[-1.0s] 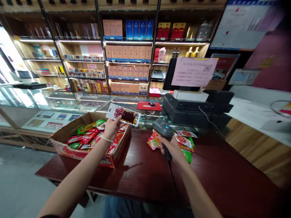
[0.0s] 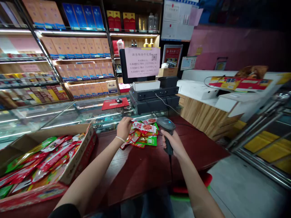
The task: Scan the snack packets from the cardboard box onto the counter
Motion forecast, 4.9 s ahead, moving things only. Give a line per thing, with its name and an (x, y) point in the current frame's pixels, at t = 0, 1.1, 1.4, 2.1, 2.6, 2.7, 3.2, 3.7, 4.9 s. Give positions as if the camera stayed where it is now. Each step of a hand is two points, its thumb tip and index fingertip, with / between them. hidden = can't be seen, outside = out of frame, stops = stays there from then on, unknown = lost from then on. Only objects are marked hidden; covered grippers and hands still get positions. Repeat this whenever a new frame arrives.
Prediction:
black handheld barcode scanner: (167, 130) (147, 127) (115, 130) (94, 138) (103, 134) (108, 132) (133, 123) (133, 129) (145, 124)
red snack packet: hidden hidden hidden (77, 152) (64, 143) (63, 135) (109, 128) (111, 137) (120, 130)
left hand: (131, 123)/(133, 120) (118, 123)/(119, 121) (73, 133)/(73, 132) (77, 158)/(77, 153) (66, 146)/(62, 148) (62, 136)/(61, 138) (106, 128)/(108, 126) (109, 137)/(116, 134) (118, 133)/(119, 130)
right hand: (162, 130)/(165, 133) (141, 131)/(145, 137) (108, 134)/(114, 138) (87, 142)/(94, 145) (97, 139)/(103, 144) (102, 137)/(108, 142) (129, 125)/(132, 128) (129, 130)/(131, 135) (141, 125)/(143, 129)

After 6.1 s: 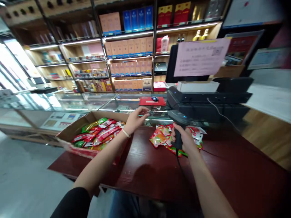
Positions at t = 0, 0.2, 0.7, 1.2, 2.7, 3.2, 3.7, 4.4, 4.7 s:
black handheld barcode scanner: (178, 123) (157, 118) (136, 122) (140, 123) (197, 142) (273, 171) (273, 174) (172, 135) (138, 130)
red snack packet: hidden hidden (111, 132) (110, 123) (160, 128) (207, 150) (211, 149) (213, 150) (213, 150)
left hand: (149, 115)/(149, 111) (121, 114)/(122, 111) (108, 130)/(108, 129) (108, 126)/(108, 124) (153, 131)/(155, 128) (206, 151)/(206, 150) (210, 156)/(216, 150) (135, 127)/(138, 123) (106, 125)/(107, 124)
right hand: (173, 124)/(174, 128) (152, 120)/(152, 123) (131, 124)/(134, 127) (135, 126)/(137, 127) (191, 143)/(192, 147) (260, 168)/(259, 180) (260, 170)/(260, 183) (165, 137)/(168, 144) (132, 134)/(137, 137)

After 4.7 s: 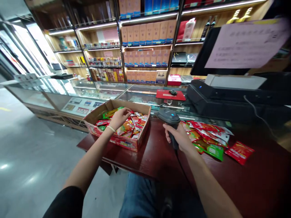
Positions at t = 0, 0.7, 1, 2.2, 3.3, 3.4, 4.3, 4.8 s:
black handheld barcode scanner: (169, 121) (159, 120) (176, 121) (216, 133) outside outside (183, 118) (169, 119)
red and orange snack packet: (126, 127) (127, 128) (133, 113) (174, 115) (236, 146) (237, 148) stops
left hand: (131, 114)/(131, 112) (124, 133)/(128, 126) (133, 116)/(132, 116) (177, 118)/(177, 114) (257, 161)/(258, 155) (252, 154)/(255, 151) (140, 109)/(140, 109) (144, 124)/(139, 124)
right hand: (164, 124)/(167, 129) (154, 123)/(158, 126) (170, 123)/(173, 127) (208, 136)/(209, 140) outside outside (177, 121)/(178, 125) (164, 121)/(167, 127)

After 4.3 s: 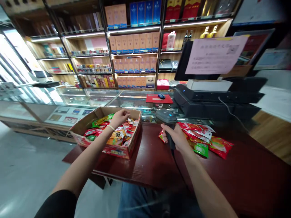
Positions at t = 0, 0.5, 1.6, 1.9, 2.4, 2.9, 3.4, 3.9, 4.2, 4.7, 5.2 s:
black handheld barcode scanner: (167, 122) (156, 123) (190, 125) (188, 129) (179, 134) (180, 134) (226, 129) (279, 144) (267, 138) (189, 114) (157, 117)
long red snack packet: hidden (130, 131) (161, 125) (158, 129) (150, 126) (152, 127) (165, 126) (213, 140) stops
left hand: (129, 115)/(129, 115) (135, 129)/(130, 129) (163, 123)/(166, 126) (161, 129)/(164, 129) (155, 127)/(154, 126) (158, 129)/(155, 128) (171, 129)/(166, 127) (213, 131)/(214, 128) (208, 125)/(208, 122) (146, 111)/(147, 109) (123, 129)/(129, 127)
right hand: (162, 125)/(164, 128) (151, 125)/(154, 131) (185, 126)/(186, 131) (184, 130)/(184, 133) (176, 136)/(177, 134) (176, 136)/(178, 137) (221, 128)/(223, 131) (270, 138)/(269, 143) (256, 134)/(253, 142) (184, 115)/(183, 120) (153, 119)/(156, 123)

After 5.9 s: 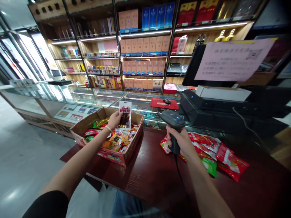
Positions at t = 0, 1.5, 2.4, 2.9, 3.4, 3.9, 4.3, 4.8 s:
black handheld barcode scanner: (174, 124) outside (290, 176) (165, 131) (148, 131) (164, 133) (180, 141) (178, 150)
white packet of dark snack: (125, 116) (236, 151) (236, 155) stops
small yellow and white snack packet: hidden hidden hidden hidden (117, 138) (120, 124) (142, 120) (151, 122)
left hand: (124, 112)/(124, 115) (236, 157)/(240, 157) (210, 141)/(209, 137) (123, 120)/(124, 118) (114, 146)/(119, 137) (121, 128)/(120, 128) (144, 121)/(142, 117) (152, 122)/(151, 120)
right hand: (168, 127)/(167, 129) outside (272, 174)/(268, 182) (158, 135)/(161, 140) (143, 134)/(146, 137) (157, 137)/(159, 141) (174, 145)/(177, 148) (173, 156)/(174, 158)

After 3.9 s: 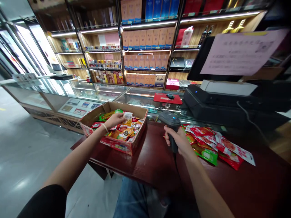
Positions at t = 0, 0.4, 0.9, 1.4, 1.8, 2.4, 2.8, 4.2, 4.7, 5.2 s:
black handheld barcode scanner: (170, 124) (186, 131) (184, 139) (231, 155) outside outside (245, 160) (170, 131) (193, 137) (205, 150)
small yellow and white snack packet: (127, 116) (148, 112) (157, 115) (181, 126) (239, 160) (258, 173) stops
small yellow and white snack packet: hidden hidden hidden hidden hidden hidden hidden (131, 121) (153, 112) (173, 132)
left hand: (128, 120)/(126, 120) (151, 113)/(148, 110) (159, 114)/(157, 112) (183, 126)/(177, 125) (244, 163)/(246, 165) (239, 165)/(245, 163) (206, 141)/(209, 137) (132, 125)/(130, 124) (154, 112)/(151, 110) (171, 132)/(167, 130)
right hand: (164, 127)/(166, 131) (180, 134)/(182, 137) (179, 144)/(180, 147) (223, 155)/(223, 160) outside outside (233, 159)/(234, 165) (164, 134)/(168, 139) (186, 138)/(189, 144) (200, 153)/(202, 149)

